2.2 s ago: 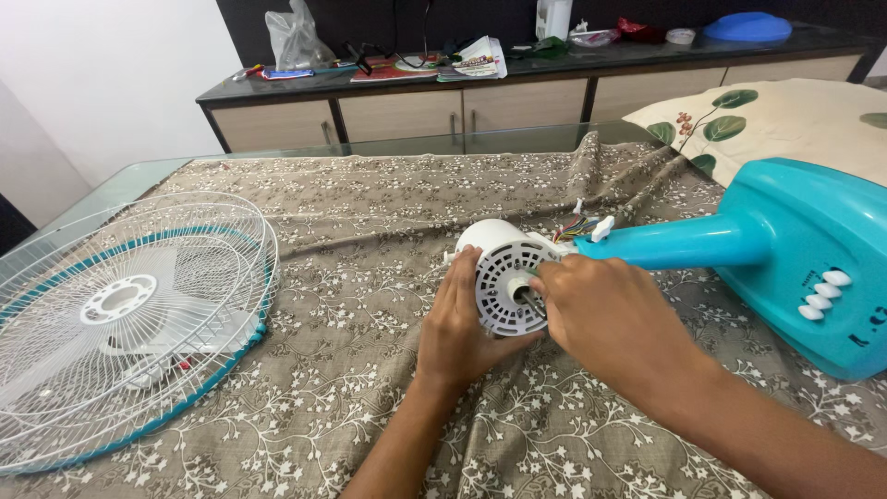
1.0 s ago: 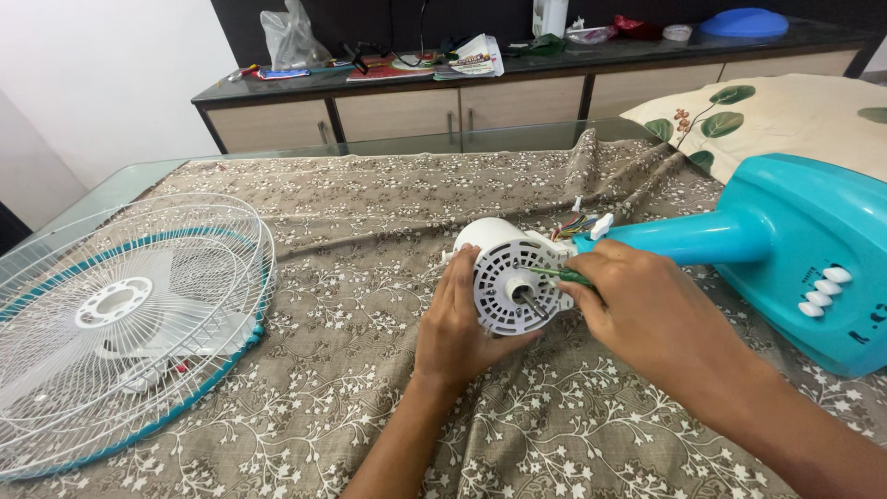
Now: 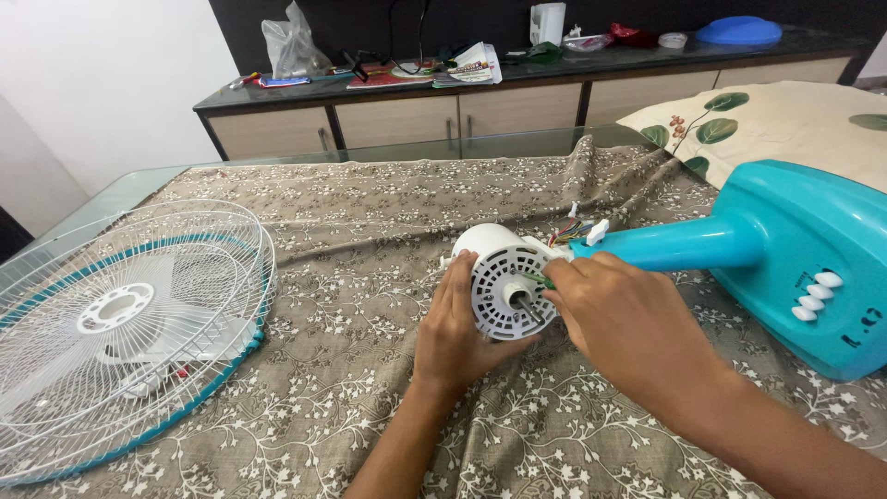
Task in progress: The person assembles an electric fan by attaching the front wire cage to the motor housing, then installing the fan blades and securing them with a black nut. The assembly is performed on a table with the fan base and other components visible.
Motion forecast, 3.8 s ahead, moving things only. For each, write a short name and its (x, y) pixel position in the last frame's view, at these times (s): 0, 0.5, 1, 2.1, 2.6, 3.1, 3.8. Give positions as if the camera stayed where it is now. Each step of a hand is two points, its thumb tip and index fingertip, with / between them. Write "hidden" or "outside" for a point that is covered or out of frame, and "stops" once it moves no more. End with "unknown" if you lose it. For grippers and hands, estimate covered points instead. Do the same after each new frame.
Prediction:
right hand: (550, 304)/(555, 276) (543, 292)/(572, 302) (536, 305)/(554, 291) (534, 309)/(554, 284) (530, 284)/(559, 292) (551, 308)/(556, 277) (539, 285)/(572, 308)

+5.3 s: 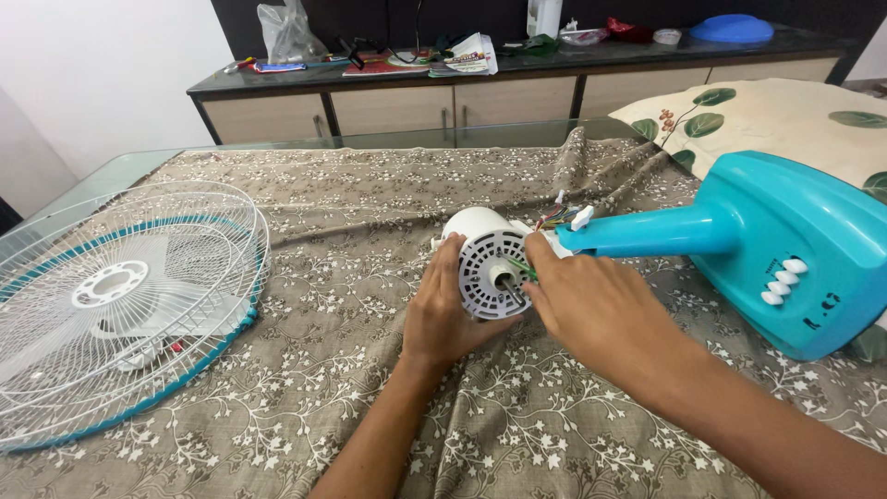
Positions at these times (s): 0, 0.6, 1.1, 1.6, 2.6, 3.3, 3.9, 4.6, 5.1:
green-handled screwdriver: (524, 269) (558, 286) (586, 299) (605, 329) stops
turquoise fan body with white motor: (661, 231) (662, 233) (663, 233) (678, 224) (673, 249) (667, 252) (661, 243) (672, 249) (670, 247)
left hand: (521, 314)/(452, 236) (521, 316)/(455, 238) (521, 316)/(453, 236) (525, 312)/(457, 230) (512, 295)/(429, 224) (512, 299)/(427, 212) (517, 293)/(452, 224) (516, 306)/(434, 229) (494, 288)/(426, 229)
right hand: (531, 286)/(545, 260) (515, 253)/(544, 266) (592, 307)/(595, 291) (611, 304)/(612, 280) (637, 289)/(606, 251) (596, 291)/(619, 215) (630, 278)/(620, 227) (620, 283)/(629, 223) (600, 292)/(619, 230)

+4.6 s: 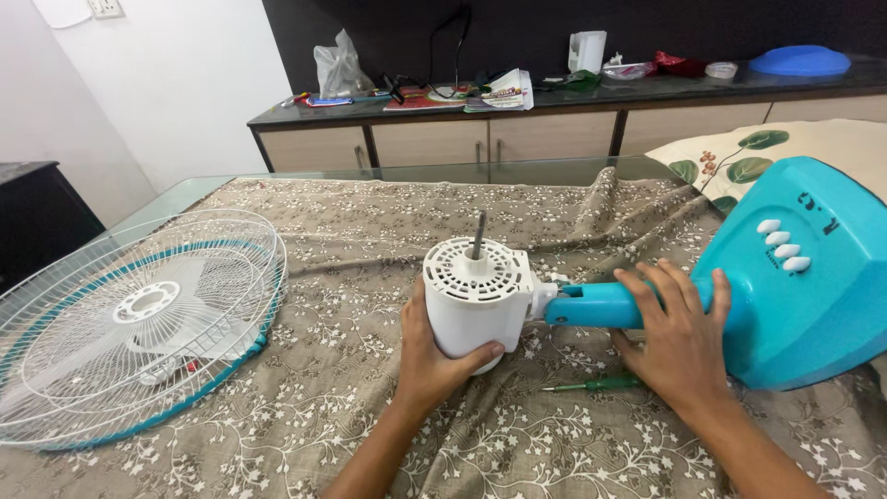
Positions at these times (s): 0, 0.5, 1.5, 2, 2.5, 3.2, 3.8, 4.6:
white wire fan cage: (147, 301) (147, 301) (147, 301) (140, 309) (160, 269) (272, 148) (358, 133) (456, 235)
left hand: (499, 351)/(424, 270) (471, 333)/(416, 269) (285, 315)/(236, 293) (253, 319)/(241, 306) (269, 282)/(254, 291) (391, 289)/(384, 306) (461, 341)/(455, 344) (318, 307)/(373, 257)
right hand: (615, 334)/(621, 273) (590, 343)/(608, 280) unknown

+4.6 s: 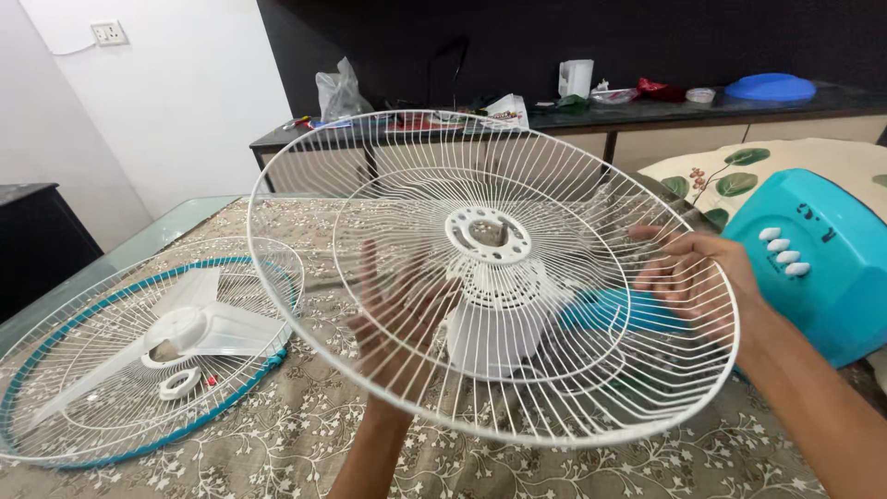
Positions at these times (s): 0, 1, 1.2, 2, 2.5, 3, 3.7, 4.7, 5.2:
white wire fan cage: (486, 233) (506, 250) (502, 251) (507, 257) (495, 242) (492, 239) (504, 234) (501, 243) (513, 239)
left hand: (363, 299)/(408, 254) (323, 297)/(412, 278) (326, 302)/(404, 278) (328, 287)/(399, 267) (328, 291)/(401, 256) (334, 299)/(409, 250) (333, 316)/(412, 268) (331, 306)/(417, 287) (332, 299)/(411, 278)
right hand: (674, 245)/(633, 238) (724, 232)/(662, 239) (718, 245)/(661, 245) (747, 272)/(689, 288) (730, 267)/(686, 270) (709, 277)/(684, 289) (708, 275)/(714, 237) (733, 261)/(721, 231) (727, 264)/(719, 240)

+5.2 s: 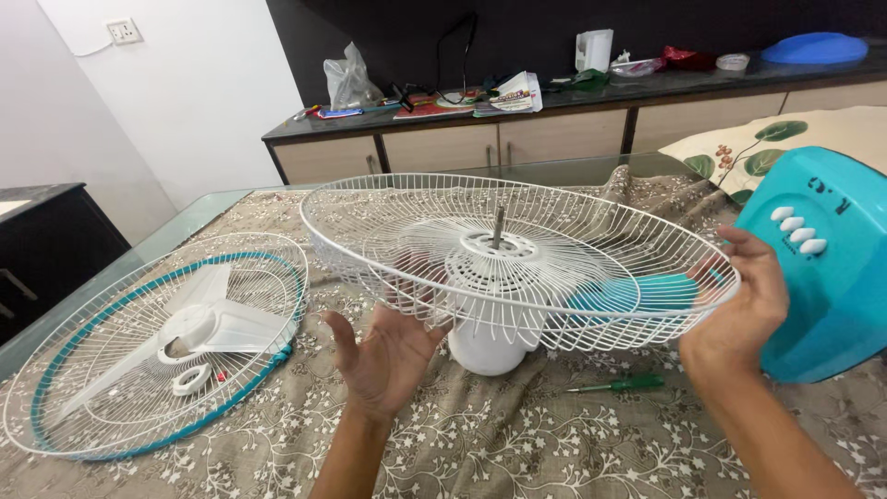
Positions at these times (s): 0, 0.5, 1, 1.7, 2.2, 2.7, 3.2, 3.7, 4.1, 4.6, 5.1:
white wire fan cage: (499, 245) (495, 248) (503, 251) (496, 258) (491, 268) (489, 271) (492, 269) (493, 266) (492, 268) (496, 268) (499, 264)
left hand: (319, 309)/(402, 283) (325, 316)/(406, 271) (332, 317)/(403, 277) (333, 325)/(405, 280) (313, 316)/(388, 275) (321, 309)/(391, 268) (320, 313)/(385, 270) (330, 310)/(389, 271) (332, 310)/(385, 270) (407, 340)/(424, 284) (500, 373)/(479, 295)
right hand: (744, 261)/(735, 234) (793, 263)/(750, 247) (772, 260)/(735, 281) (737, 243)/(713, 205) (800, 250)/(759, 235) (724, 250)/(711, 220) (730, 246)/(708, 221) (729, 229)/(703, 225) (721, 244)/(697, 225) (727, 254)/(712, 242) (635, 288)/(662, 273)

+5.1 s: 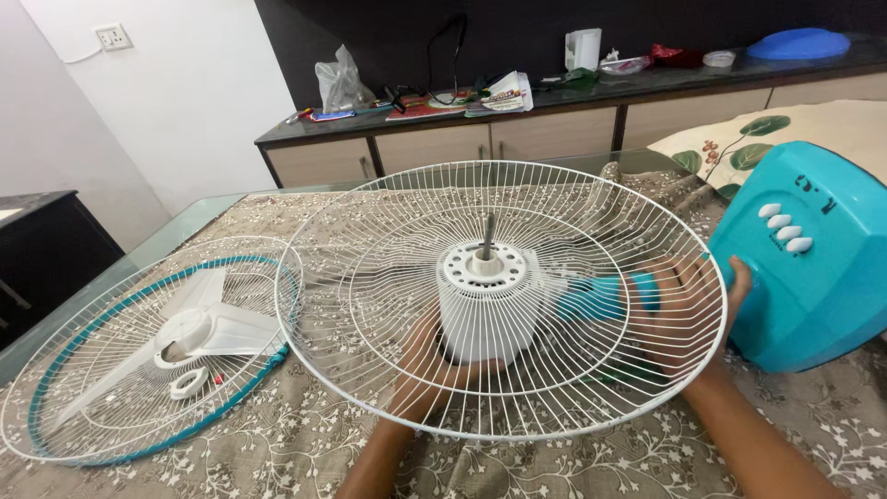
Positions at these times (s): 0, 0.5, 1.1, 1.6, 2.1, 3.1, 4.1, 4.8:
turquoise fan body with white motor: (658, 292) (670, 303) (661, 294) (666, 297) (673, 306) (499, 295) stops
white plastic ring nut: (188, 383) (188, 383) (188, 383) (188, 383) (188, 383) (188, 383) (198, 377) (178, 304)
right hand: (626, 285)/(652, 270) (644, 267)/(663, 262) (648, 263)/(654, 263) (658, 291)/(663, 259) (543, 401)/(560, 370) (322, 427)/(326, 413) (329, 420)/(337, 413) (319, 412)/(323, 407)

